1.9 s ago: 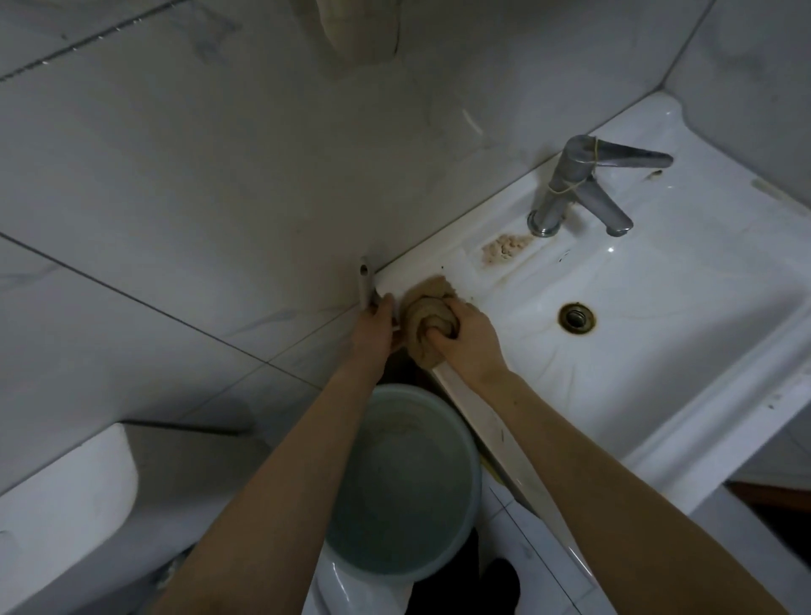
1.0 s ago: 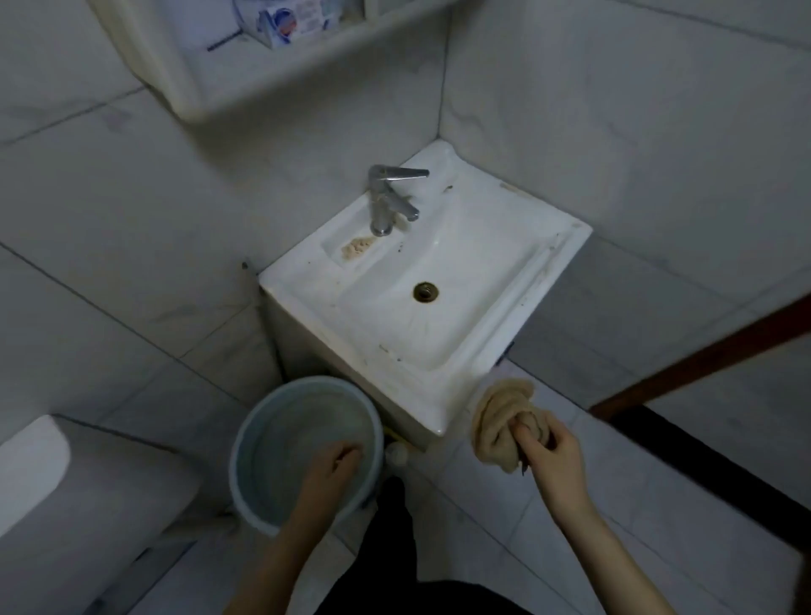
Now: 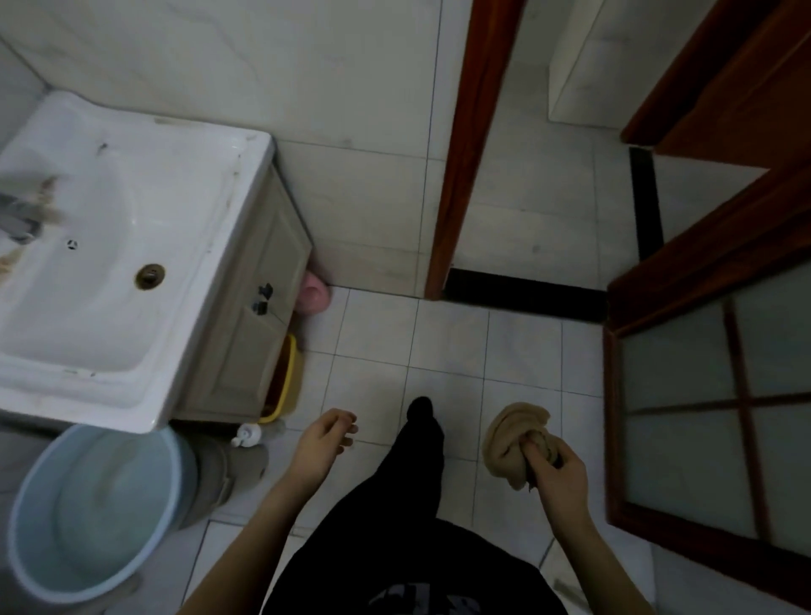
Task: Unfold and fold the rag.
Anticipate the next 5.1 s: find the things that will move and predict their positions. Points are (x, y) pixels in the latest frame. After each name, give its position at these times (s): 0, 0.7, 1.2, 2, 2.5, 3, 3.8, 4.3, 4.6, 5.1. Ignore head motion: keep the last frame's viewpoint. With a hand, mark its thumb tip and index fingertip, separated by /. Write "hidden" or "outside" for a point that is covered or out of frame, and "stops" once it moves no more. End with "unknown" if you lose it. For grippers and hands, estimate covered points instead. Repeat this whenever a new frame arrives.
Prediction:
brown rag: (517, 444) (438, 219) (340, 206) (85, 220) (147, 272) (148, 267) (56, 187) (84, 192) (127, 238) (122, 246)
left hand: (343, 416)/(356, 425) (316, 322)/(329, 323) (315, 356)/(323, 349) (45, 308)/(59, 302) (136, 276)/(131, 286) (122, 279)/(126, 279) (56, 173)/(48, 194) (44, 244)/(55, 240) (60, 274)/(69, 281) (66, 295)/(81, 306)
right hand: (522, 445)/(533, 464) (441, 218)/(452, 225) (342, 208)/(346, 209) (96, 220)/(94, 217) (149, 272)/(147, 275) (136, 260)/(139, 256) (52, 181)/(58, 185) (79, 162)/(98, 165) (111, 198)/(126, 201) (108, 204)/(121, 193)

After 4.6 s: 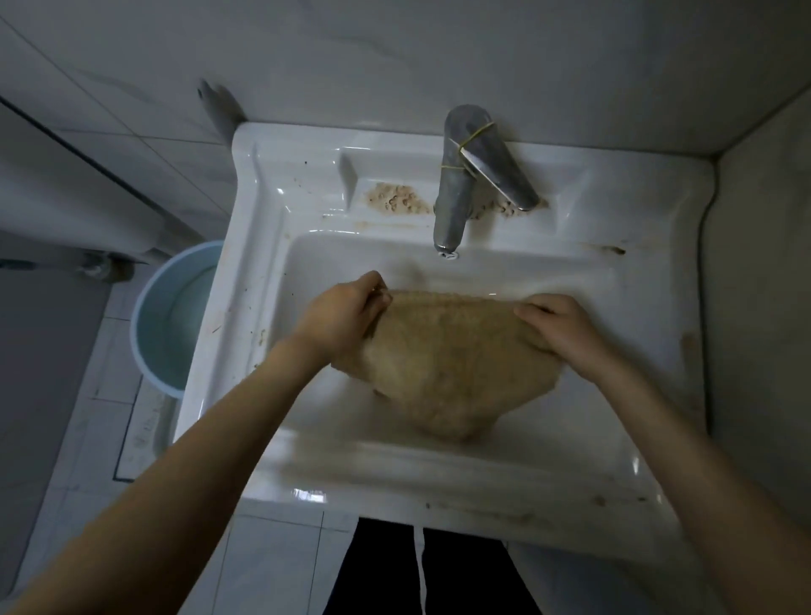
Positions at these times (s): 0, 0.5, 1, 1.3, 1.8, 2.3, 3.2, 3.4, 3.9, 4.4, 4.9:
brown rag: (449, 356) (452, 323) (457, 315) (448, 341) (443, 354) (443, 345) (473, 350) (478, 340) (473, 351) (435, 339) (463, 338)
left hand: (382, 292)/(379, 296) (376, 275)/(369, 289) (384, 262)/(383, 271) (378, 347)/(383, 345) (397, 323)/(392, 315) (374, 295)/(366, 296) (440, 317)/(438, 309) (507, 351)/(512, 340) (452, 332)/(446, 329) (417, 332)/(408, 318) (466, 333)/(470, 318)
right hand: (518, 307)/(518, 327) (520, 281)/(536, 302) (538, 266)/(549, 288) (516, 353)/(521, 353) (501, 340)/(509, 338) (512, 323)/(525, 326) (497, 368)/(526, 324) (521, 371)/(540, 334) (480, 362)/(500, 326) (453, 350)/(472, 312) (486, 356)/(506, 318)

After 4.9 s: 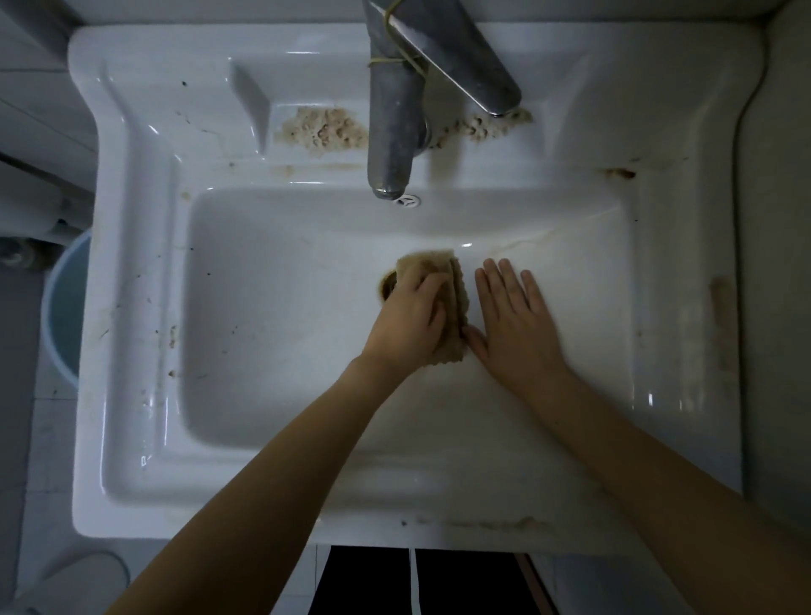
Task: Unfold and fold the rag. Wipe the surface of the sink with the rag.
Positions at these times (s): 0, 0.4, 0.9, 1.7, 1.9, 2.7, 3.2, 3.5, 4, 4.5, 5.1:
brown rag: (436, 304) (435, 306) (417, 301) (337, 317) (216, 241) (106, 144) (111, 211) (108, 244) (115, 138) (118, 315) (118, 330)
left hand: (439, 299)/(443, 278) (437, 317)/(427, 280) (347, 326)/(341, 279) (90, 338)/(91, 308) (62, 357)/(88, 338) (71, 367)/(100, 347) (65, 380)/(100, 366) (67, 377)/(99, 359) (75, 370)/(102, 353) (67, 379)/(107, 363) (74, 376)/(109, 368)
right hand: (466, 322)/(487, 273) (466, 315)/(485, 273) (389, 298)/(442, 295) (317, 288)/(318, 273) (185, 219)/(202, 194) (111, 154)/(114, 145) (111, 226)/(122, 212) (109, 254)/(113, 249) (112, 148)/(121, 133) (136, 333)/(125, 307) (120, 341)/(123, 321)

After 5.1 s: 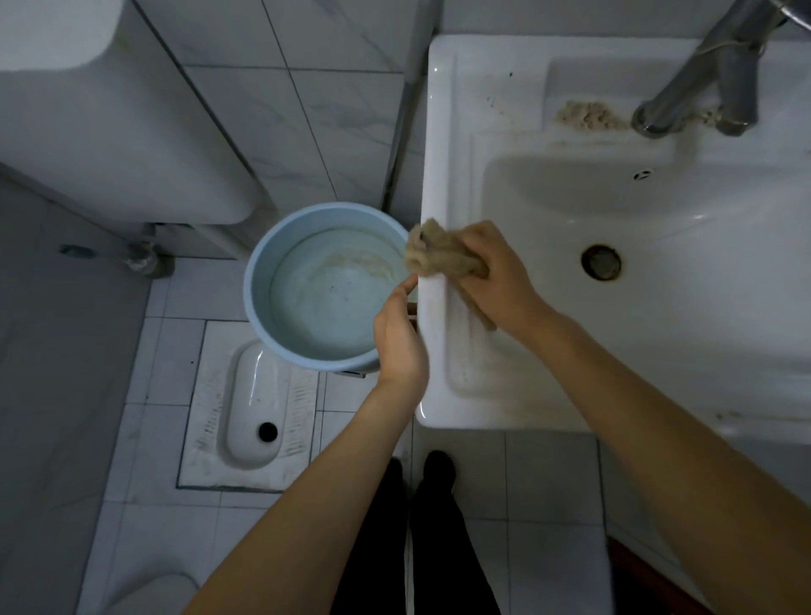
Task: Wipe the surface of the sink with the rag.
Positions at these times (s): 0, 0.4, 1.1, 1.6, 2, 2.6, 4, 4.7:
brown rag: (442, 256) (445, 191) (444, 251) (475, 297) (459, 300) (547, 370) (587, 373) (602, 374)
left hand: (405, 292)/(432, 288) (416, 294)/(433, 273) (418, 289)/(437, 290) (418, 291)/(429, 292) (425, 345)/(435, 366) (433, 347)/(436, 361) (451, 348)/(444, 341) (452, 350)/(448, 344)
right hand: (447, 263)/(444, 249) (449, 200)/(448, 183) (449, 261)/(445, 249) (476, 302)/(471, 276) (465, 314)/(460, 283) (560, 380)/(544, 352) (589, 400)/(612, 408) (591, 392)/(620, 400)

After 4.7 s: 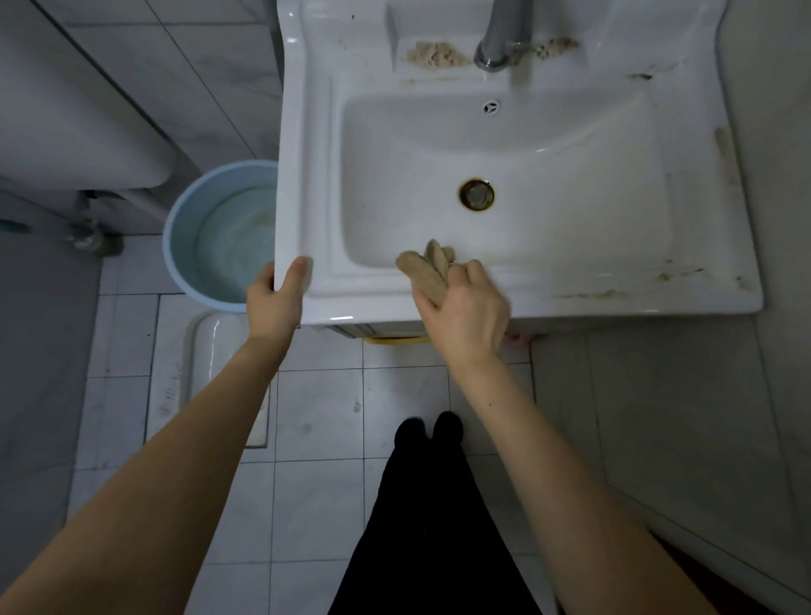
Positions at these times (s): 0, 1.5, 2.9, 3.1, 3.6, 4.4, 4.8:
brown rag: (427, 270) (564, 265) (691, 262) (711, 261) (695, 193) (692, 194) (660, 55)
left hand: (302, 259)/(304, 258) (303, 260)/(305, 259) (488, 275)/(487, 274) (483, 277)/(483, 276) (492, 275)/(486, 275) (492, 275)/(486, 276) (501, 270)/(489, 273)
right hand: (416, 285)/(447, 292) (561, 259)/(576, 279) (686, 264)/(701, 280) (708, 265)/(726, 273) (713, 195)/(690, 206) (699, 206)/(695, 189) (680, 67)/(674, 62)

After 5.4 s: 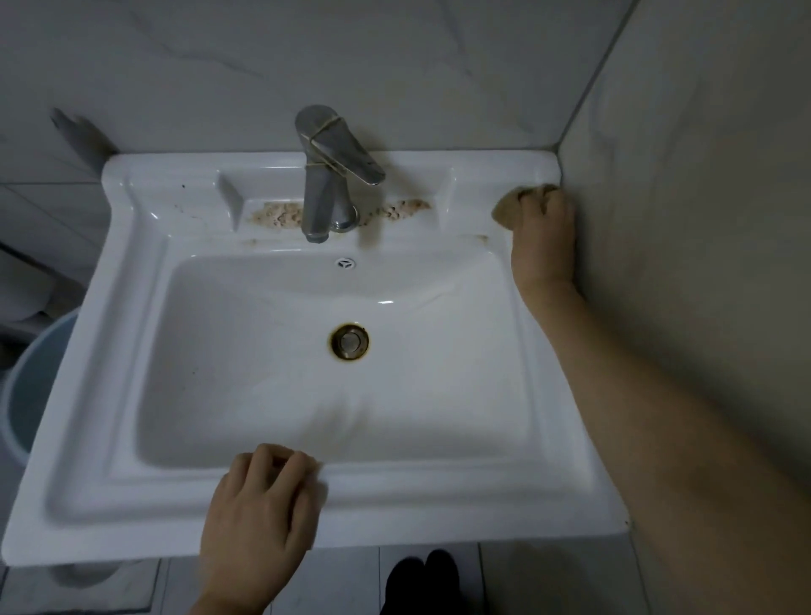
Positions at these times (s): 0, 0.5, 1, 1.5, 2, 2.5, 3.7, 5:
brown rag: (514, 208) (464, 217) (460, 229) (446, 232) (496, 239) (523, 382) outside outside
left hand: (312, 482)/(312, 473) (310, 486)/(311, 479) (309, 485)/(310, 480) (305, 486)/(306, 481) (302, 484)/(304, 479) (300, 484)/(299, 476) outside/(274, 606) outside
right hand: (523, 215)/(526, 210) (474, 220)/(469, 219) (462, 246)/(465, 222) (448, 237)/(443, 226) (505, 234)/(498, 224) (533, 382)/(521, 377) (393, 601)/outside outside

